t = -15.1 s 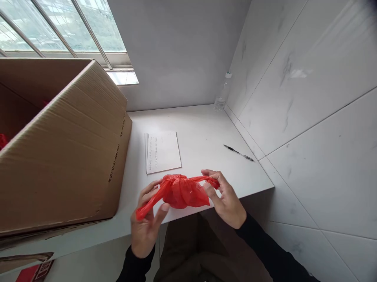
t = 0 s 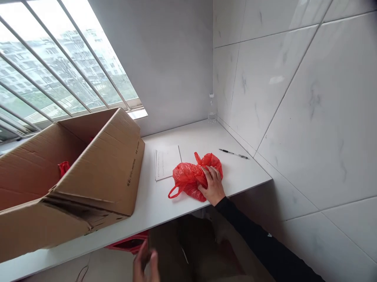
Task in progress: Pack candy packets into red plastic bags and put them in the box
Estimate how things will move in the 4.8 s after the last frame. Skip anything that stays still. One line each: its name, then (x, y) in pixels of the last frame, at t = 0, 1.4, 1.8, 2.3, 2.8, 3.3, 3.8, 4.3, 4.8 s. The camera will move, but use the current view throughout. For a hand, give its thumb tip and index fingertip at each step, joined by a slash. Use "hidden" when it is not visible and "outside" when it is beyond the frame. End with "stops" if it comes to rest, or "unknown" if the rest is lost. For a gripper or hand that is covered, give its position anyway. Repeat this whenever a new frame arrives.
red plastic bag with candy packets: (190, 179) (173, 192) (170, 192) (166, 188) (162, 185) (166, 189) (167, 190) (165, 185) (169, 188)
right hand: (201, 183)/(201, 167) (192, 182)/(188, 174) (190, 178)/(187, 177) (196, 169)/(197, 168) (172, 188)/(168, 186) (182, 184)/(179, 174) (182, 204)/(179, 198) (181, 168)/(178, 169) (187, 190)/(184, 194)

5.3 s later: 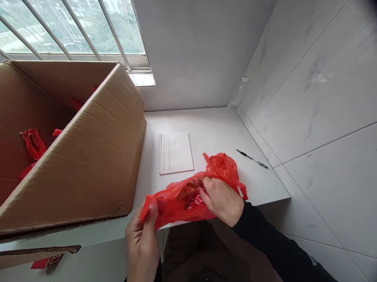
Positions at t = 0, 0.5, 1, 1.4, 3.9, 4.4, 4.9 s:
red plastic bag with candy packets: (184, 201) (180, 204) (179, 203) (183, 202) (183, 210) stops
left hand: (158, 203)/(164, 202) (156, 211)/(162, 206) (155, 210)/(158, 199) (157, 213)/(157, 198) (157, 220)/(157, 201) (156, 217)/(155, 199) (154, 214)/(152, 197)
right hand: (202, 187)/(199, 187) (187, 191)/(182, 181) (194, 190)/(187, 186) (197, 216)/(180, 202) (200, 204)/(190, 195) (203, 192)/(207, 198) (199, 212)/(189, 208)

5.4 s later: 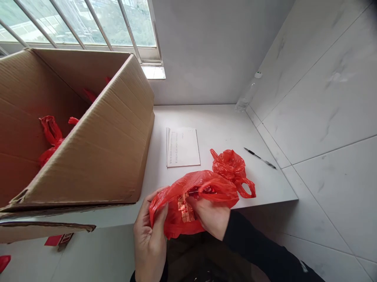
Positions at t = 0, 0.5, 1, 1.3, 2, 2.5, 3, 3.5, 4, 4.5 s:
red plastic bag with candy packets: (188, 202) (190, 201) (187, 209) (176, 212) (179, 217) (191, 212) (196, 213) (203, 204) (202, 187) (190, 194)
left hand: (164, 200)/(162, 185) (165, 204)/(165, 192) (154, 212)/(154, 195) (137, 218)/(135, 195) unknown
right hand: (200, 208)/(190, 202) (214, 197)/(207, 193) (202, 211)/(191, 212) (215, 198)/(207, 179) (265, 225)/(272, 205) (267, 212)/(269, 191) (227, 208)/(222, 186) (228, 184)/(224, 183) (208, 186)/(200, 186) (205, 197)/(191, 195)

